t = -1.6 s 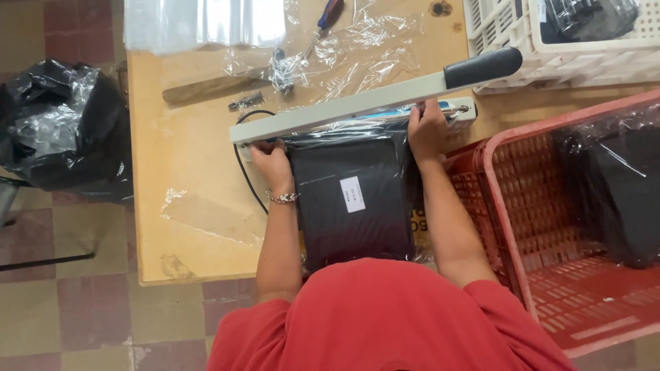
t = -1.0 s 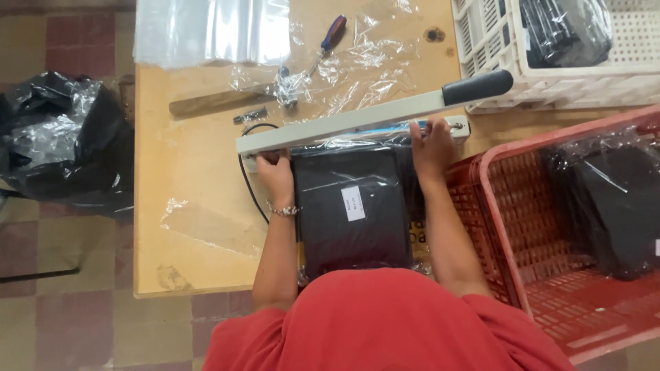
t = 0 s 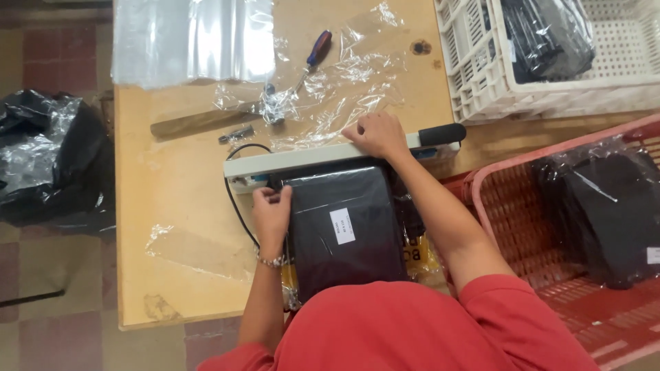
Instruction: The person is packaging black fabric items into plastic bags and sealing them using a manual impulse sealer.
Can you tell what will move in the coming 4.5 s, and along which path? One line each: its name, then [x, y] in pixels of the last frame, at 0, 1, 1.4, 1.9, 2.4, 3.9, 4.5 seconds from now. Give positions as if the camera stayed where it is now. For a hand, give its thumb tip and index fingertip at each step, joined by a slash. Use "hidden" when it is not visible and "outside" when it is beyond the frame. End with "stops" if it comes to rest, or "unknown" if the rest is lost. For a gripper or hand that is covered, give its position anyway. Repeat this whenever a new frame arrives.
bagged black fabric with white label: [342, 229] [340, 227] [342, 226] [341, 228] [340, 228] [312, 223] outside
grey impulse sealer lever with black handle: [345, 151] [345, 151] [346, 151] [348, 150] [348, 150] [362, 131] [362, 131]
left hand: [287, 187]/[272, 192] [309, 192]/[295, 189] [309, 191]/[296, 190] [310, 192]/[297, 190] [312, 193]/[295, 189] [255, 253]/[209, 223] outside
right hand: [341, 131]/[363, 136] [336, 139]/[362, 136] [337, 140]/[363, 137] [336, 140]/[363, 137] [335, 140]/[362, 137] [366, 49]/[341, 80] [646, 50]/outside

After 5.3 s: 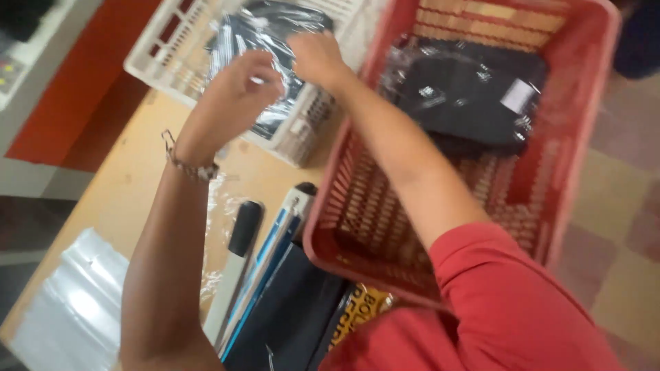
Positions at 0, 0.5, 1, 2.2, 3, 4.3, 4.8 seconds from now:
bagged black fabric with white label: [469, 93] [441, 90] [429, 89] [469, 83] [322, 318] [329, 334] [332, 318]
left hand: [277, 85]/[279, 64] [447, 158]/[432, 166] [435, 102]/[413, 128] [547, 148]/[515, 138] outside outside outside
right hand: [299, 59]/[296, 54] [493, 90]/[493, 77] [466, 96]/[469, 94] [525, 68]/[510, 49] [284, 352]/[273, 310] [281, 325]/[268, 301] [291, 247]/[296, 247]

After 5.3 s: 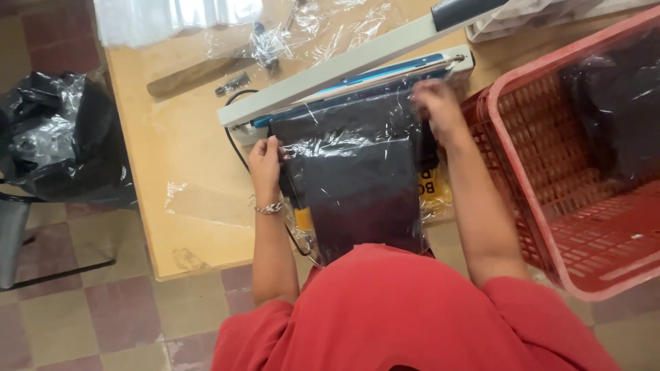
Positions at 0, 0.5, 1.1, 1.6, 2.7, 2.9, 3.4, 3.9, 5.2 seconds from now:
bagged black fabric with white label: [359, 185] [359, 186] [361, 186] [359, 185] [369, 170] [372, 169] [365, 172] [359, 164] [355, 168]
grey impulse sealer lever with black handle: [361, 59] [361, 59] [361, 59] [361, 59] [361, 59] [361, 59] [361, 59] [361, 59] [347, 86]
left hand: [275, 139]/[280, 143] [279, 152]/[284, 152] [279, 154]/[282, 153] [275, 151]/[276, 149] [287, 128]/[282, 117] [295, 127]/[295, 107] [276, 122]/[268, 128] [274, 127]/[264, 130] [295, 137]/[283, 142]
right hand: [414, 92]/[417, 92] [419, 109]/[415, 110] [418, 101]/[415, 107] [414, 100]/[415, 101] [425, 66]/[416, 66] [430, 70]/[418, 69] [419, 68]/[421, 63] [410, 59]/[412, 61] [339, 69]/[365, 70]

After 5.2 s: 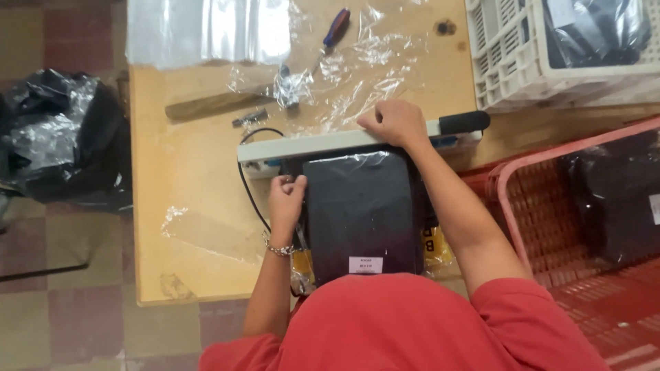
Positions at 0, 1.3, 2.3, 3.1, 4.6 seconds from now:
bagged black fabric with white label: [359, 214] [363, 223] [365, 222] [362, 220] [337, 102]
left hand: [305, 177]/[291, 179] [333, 184]/[311, 177] [329, 184]/[312, 179] [327, 188]/[318, 182] [364, 145]/[300, 74]
right hand: [357, 121]/[381, 124] [359, 129]/[384, 125] [358, 130]/[383, 128] [357, 129]/[383, 127] [473, 230]/[454, 169]

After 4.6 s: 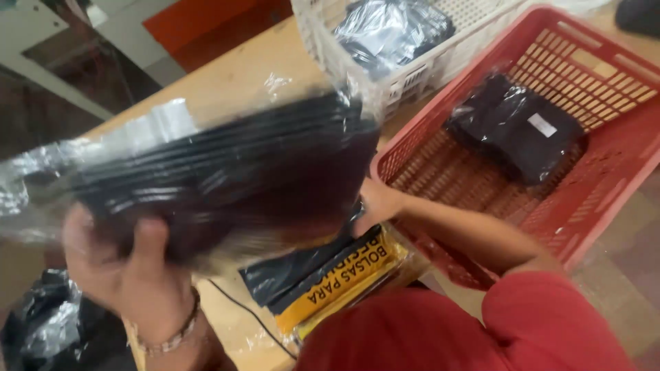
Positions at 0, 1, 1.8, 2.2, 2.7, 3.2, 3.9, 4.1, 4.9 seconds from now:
bagged black fabric with white label: [222, 185] [388, 25] [388, 25] [388, 25] [388, 25] hidden hidden hidden hidden
bagged black fabric with white label: [516, 129] [516, 129] [506, 130] [501, 110] [541, 104] [503, 172] [332, 273] [331, 271] [327, 270]
left hand: [157, 213]/[99, 195] [251, 219]/[261, 203] [493, 181]/[482, 182] [480, 121]/[459, 144] [521, 96]/[490, 108] unknown
right hand: [353, 223]/[320, 187] [455, 18]/[460, 26] [542, 128]/[563, 147] [524, 111]/[532, 128] [562, 104]/[574, 116] [516, 219]/[531, 182] [315, 196]/[339, 162] [315, 167]/[322, 162] [338, 198]/[343, 184]

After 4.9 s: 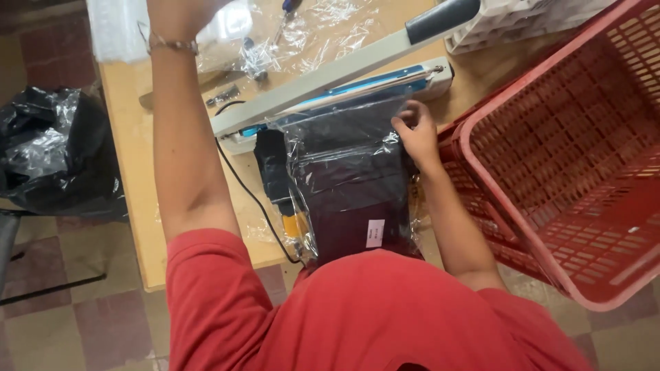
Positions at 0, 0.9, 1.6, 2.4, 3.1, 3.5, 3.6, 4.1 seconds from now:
bagged black fabric with white label: [353, 191] [346, 190] [343, 187] [346, 185] [347, 193] [349, 185] [350, 182] [347, 177]
left hand: [223, 6]/outside [272, 139]/[269, 135] [254, 131]/[250, 132] [272, 152]/[265, 164] [272, 165]/[276, 164] [263, 141]/[268, 141] [260, 138]/[260, 138] [253, 134]/[250, 140]
right hand: [394, 119]/[405, 105] [380, 97]/[380, 98] [408, 78]/[402, 74] [410, 98]/[409, 103] [399, 111]/[402, 114] [399, 88]/[399, 93] [396, 83]/[396, 88] [391, 66]/[398, 72]

